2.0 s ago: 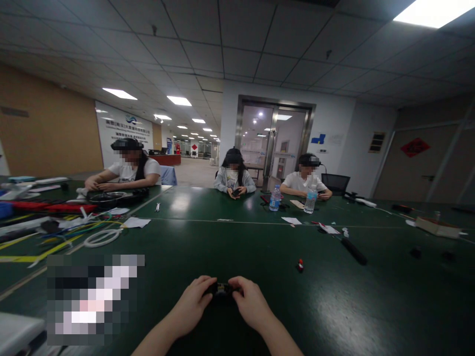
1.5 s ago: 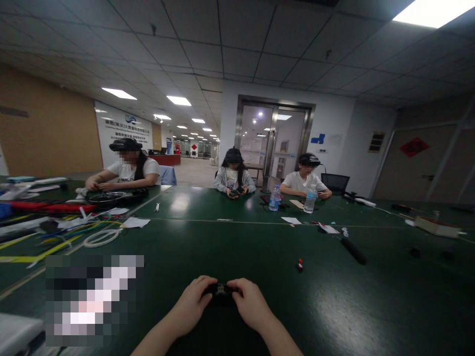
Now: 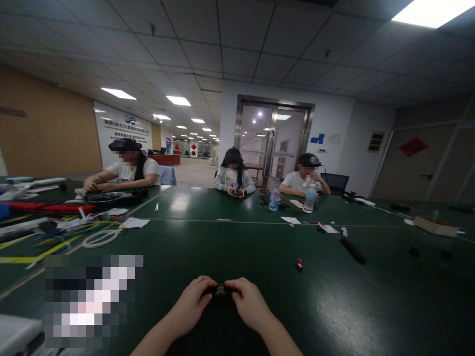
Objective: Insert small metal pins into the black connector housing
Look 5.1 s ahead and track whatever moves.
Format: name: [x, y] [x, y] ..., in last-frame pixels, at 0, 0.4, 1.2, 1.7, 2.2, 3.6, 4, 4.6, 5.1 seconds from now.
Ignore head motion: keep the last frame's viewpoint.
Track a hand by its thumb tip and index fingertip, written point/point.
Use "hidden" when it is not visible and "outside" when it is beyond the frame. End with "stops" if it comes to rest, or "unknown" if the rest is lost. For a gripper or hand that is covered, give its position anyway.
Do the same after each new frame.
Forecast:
small metal pin piece: [220, 290] [220, 290] [220, 290] [220, 290] [220, 290] [219, 291] [228, 277] [238, 263] [244, 260]
right hand: [235, 294]/[224, 283] [235, 295]/[225, 284] [235, 293]/[225, 284] [235, 294]/[225, 284] [235, 291]/[225, 283] [225, 299]/[217, 286] [232, 282]/[228, 270] [240, 266]/[240, 259] [247, 262]/[244, 259]

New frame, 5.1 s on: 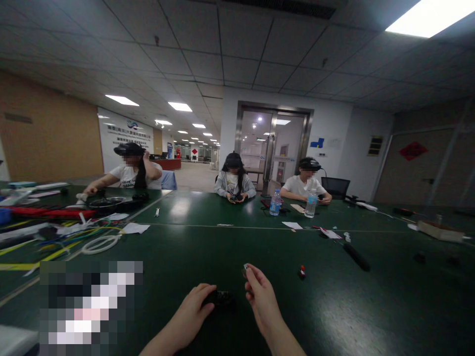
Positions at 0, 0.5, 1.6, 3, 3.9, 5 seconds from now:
small metal pin piece: [246, 267] [247, 270] [237, 275] [222, 295] [221, 299] [221, 299]
left hand: [210, 305]/[219, 289] [210, 303]/[218, 288] [211, 304]/[218, 288] [210, 305]/[218, 290] [211, 306]/[222, 298] [210, 307]/[222, 298]
right hand: [249, 269]/[246, 266] [252, 267]/[249, 266] [241, 278]/[240, 271] [228, 318]/[222, 290] [230, 310]/[221, 295] [229, 311]/[222, 296]

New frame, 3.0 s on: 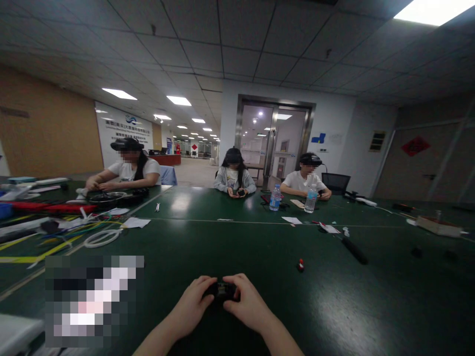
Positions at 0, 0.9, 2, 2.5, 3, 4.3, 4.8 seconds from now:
left hand: [211, 296]/[219, 282] [211, 297]/[222, 289] [211, 298]/[222, 290] [211, 298]/[222, 291] [211, 298]/[221, 291] [211, 298]/[220, 291] [211, 297]/[216, 277]

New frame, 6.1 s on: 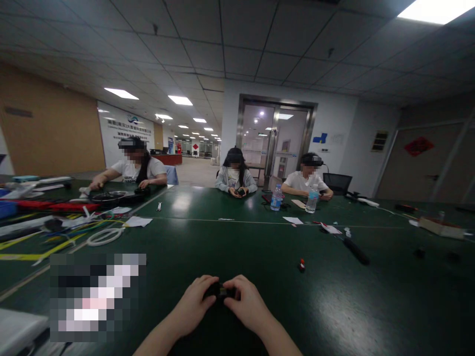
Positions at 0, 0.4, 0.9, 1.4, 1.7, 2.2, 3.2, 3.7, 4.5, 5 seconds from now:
small metal pin piece: [223, 291] [223, 292] [223, 292] [222, 292] [222, 291] [224, 287] [239, 266] [244, 264] [243, 266] [242, 268]
right hand: [228, 303]/[221, 289] [227, 303]/[219, 290] [227, 302]/[219, 289] [226, 302]/[220, 292] [226, 300]/[220, 290] [227, 295]/[222, 285] [240, 270]/[238, 263] [246, 267]/[246, 258] stops

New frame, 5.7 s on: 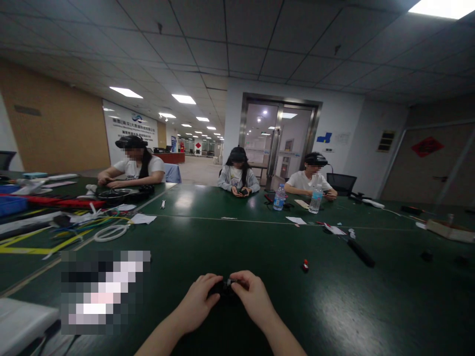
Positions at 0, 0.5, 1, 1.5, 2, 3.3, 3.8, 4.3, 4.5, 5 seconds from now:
right hand: [234, 284]/[229, 277] [231, 298]/[222, 290] [231, 296]/[223, 290] [231, 292]/[224, 291] [233, 293]/[226, 293] [231, 299]/[231, 274] [228, 298]/[230, 275] stops

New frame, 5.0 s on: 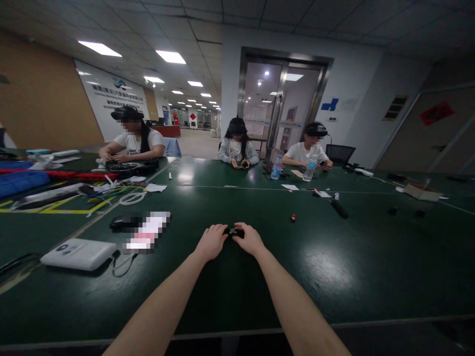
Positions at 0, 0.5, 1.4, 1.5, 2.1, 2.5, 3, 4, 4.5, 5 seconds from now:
small metal pin piece: [232, 231] [232, 231] [232, 231] [232, 231] [232, 231] [232, 231] [233, 233] [239, 220] [248, 216] [248, 215]
right hand: [234, 237]/[235, 225] [234, 237]/[234, 226] [236, 238]/[235, 224] [237, 239]/[235, 224] [236, 240]/[233, 228] [236, 239]/[231, 232] [237, 238]/[230, 233] [240, 222]/[237, 218] [248, 216]/[248, 213] [251, 215]/[250, 213]

